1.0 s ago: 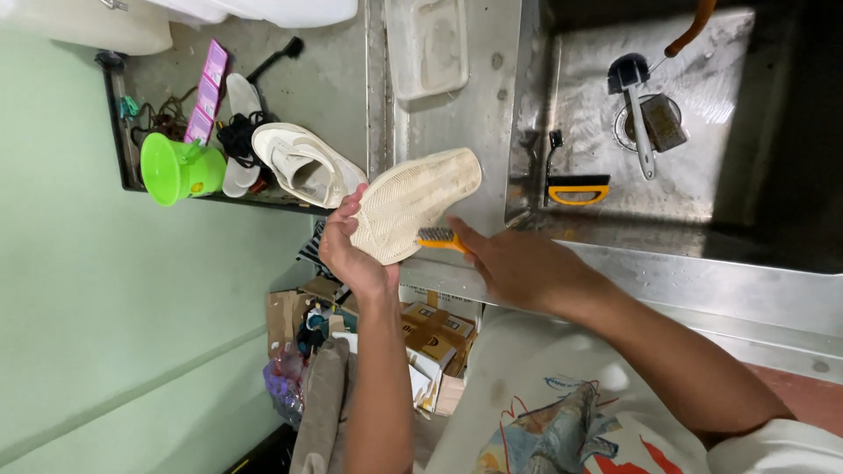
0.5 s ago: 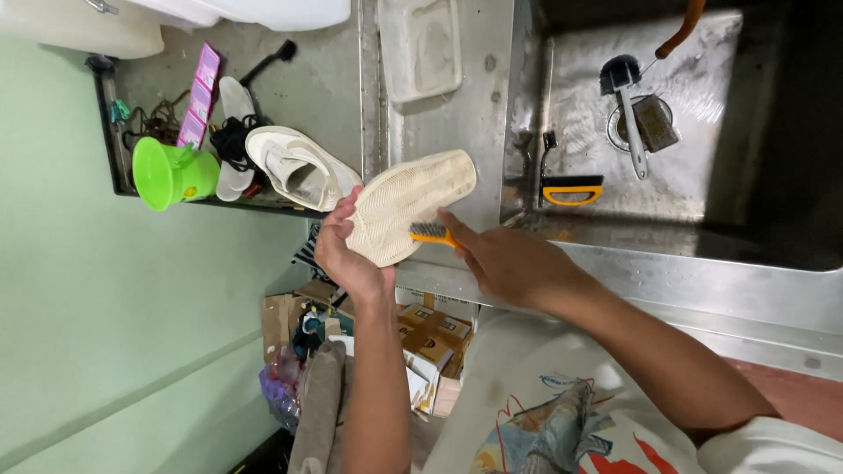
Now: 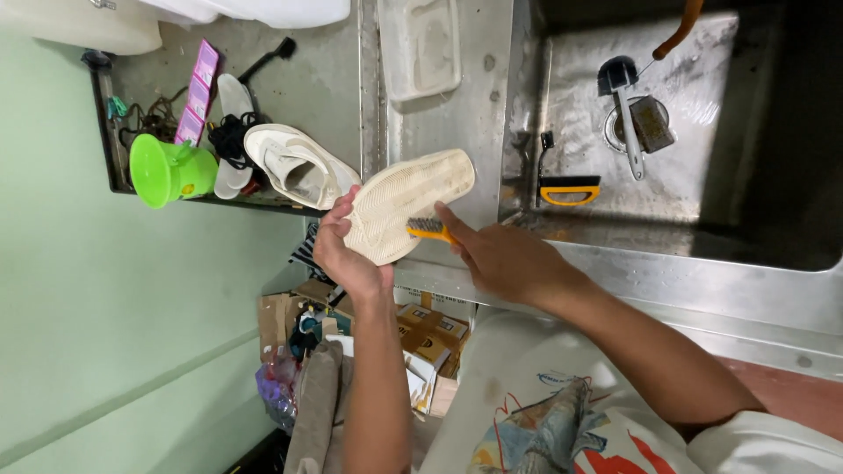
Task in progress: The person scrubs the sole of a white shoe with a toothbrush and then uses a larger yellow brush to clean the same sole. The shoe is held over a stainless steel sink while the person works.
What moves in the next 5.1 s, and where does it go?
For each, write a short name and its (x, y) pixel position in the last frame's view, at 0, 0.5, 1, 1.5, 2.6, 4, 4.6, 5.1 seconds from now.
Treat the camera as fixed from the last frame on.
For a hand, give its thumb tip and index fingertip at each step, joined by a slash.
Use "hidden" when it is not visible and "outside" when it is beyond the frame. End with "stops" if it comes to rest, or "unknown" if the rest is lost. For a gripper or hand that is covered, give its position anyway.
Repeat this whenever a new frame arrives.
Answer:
white shoe with cream ribbed sole: (404, 205) (404, 207) (403, 206) (404, 203) (399, 188) stops
narrow yellow-orange scrub brush: (437, 230) (446, 228) (451, 226) (452, 228) (437, 224) (430, 217) (427, 218) (421, 214)
left hand: (347, 225)/(350, 211) (343, 230)/(346, 217) (340, 229)/(343, 216) (342, 227)/(345, 214) (333, 191)/(341, 181) (334, 184)/(341, 167) stops
right hand: (460, 251)/(442, 218) (469, 251)/(457, 239) (470, 251)/(478, 253) (472, 248)/(473, 253) (447, 235)/(449, 232) (441, 232)/(437, 212) (436, 229)/(431, 211) (431, 227)/(427, 208)

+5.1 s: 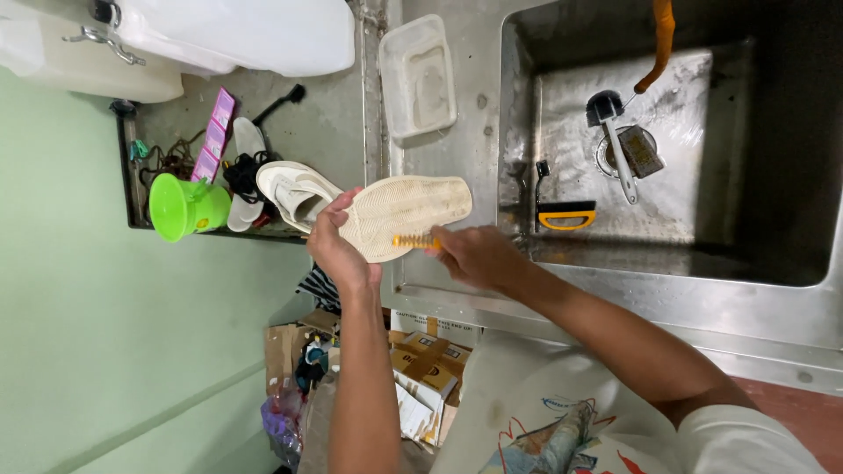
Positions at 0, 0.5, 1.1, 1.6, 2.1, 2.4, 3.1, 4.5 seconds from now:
narrow yellow-orange scrub brush: (424, 242) (420, 238) (417, 246) (415, 254) (410, 257) (411, 251) (413, 247) (421, 245)
left hand: (343, 215)/(350, 204) (343, 212)/(351, 198) (345, 208)/(351, 191) (347, 207)/(353, 190) (313, 216)/(351, 197) (291, 228)/(353, 197) (291, 231)/(355, 204) (294, 244)/(358, 194)
right hand: (434, 254)/(430, 236) (433, 249)/(430, 232) (430, 263)/(428, 242) (425, 271)/(426, 257) (422, 269)/(423, 258) (420, 268)/(426, 259) (422, 262)/(427, 252) (430, 258)/(444, 249)

